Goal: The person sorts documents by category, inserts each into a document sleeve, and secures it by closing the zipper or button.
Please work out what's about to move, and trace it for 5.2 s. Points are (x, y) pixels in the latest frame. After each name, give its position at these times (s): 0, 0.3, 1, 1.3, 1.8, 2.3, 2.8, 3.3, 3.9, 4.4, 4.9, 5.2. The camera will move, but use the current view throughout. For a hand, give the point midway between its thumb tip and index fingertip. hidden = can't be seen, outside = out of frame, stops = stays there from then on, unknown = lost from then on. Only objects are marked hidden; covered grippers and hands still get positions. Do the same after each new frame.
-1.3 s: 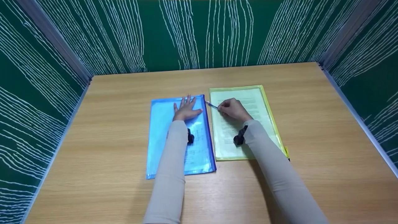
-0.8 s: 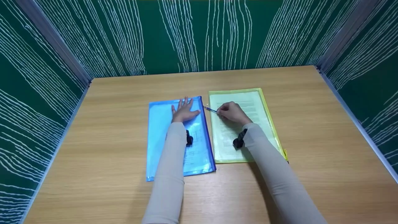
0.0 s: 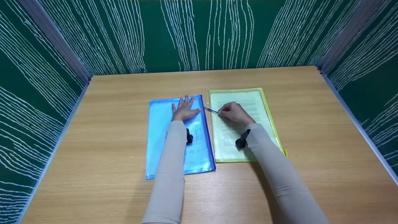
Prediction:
right hand: (226, 113) (227, 114) (228, 117) (229, 118) (230, 122) (230, 124) (231, 125) (231, 126) (231, 128) (232, 130) (233, 135) (234, 138)

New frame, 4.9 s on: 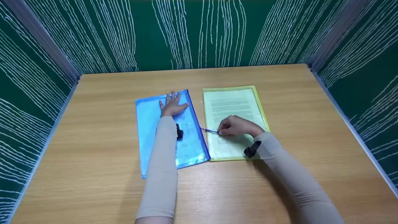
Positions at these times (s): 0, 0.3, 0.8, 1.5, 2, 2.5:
right hand: (227, 133) (228, 136) (231, 140) (235, 149) stops

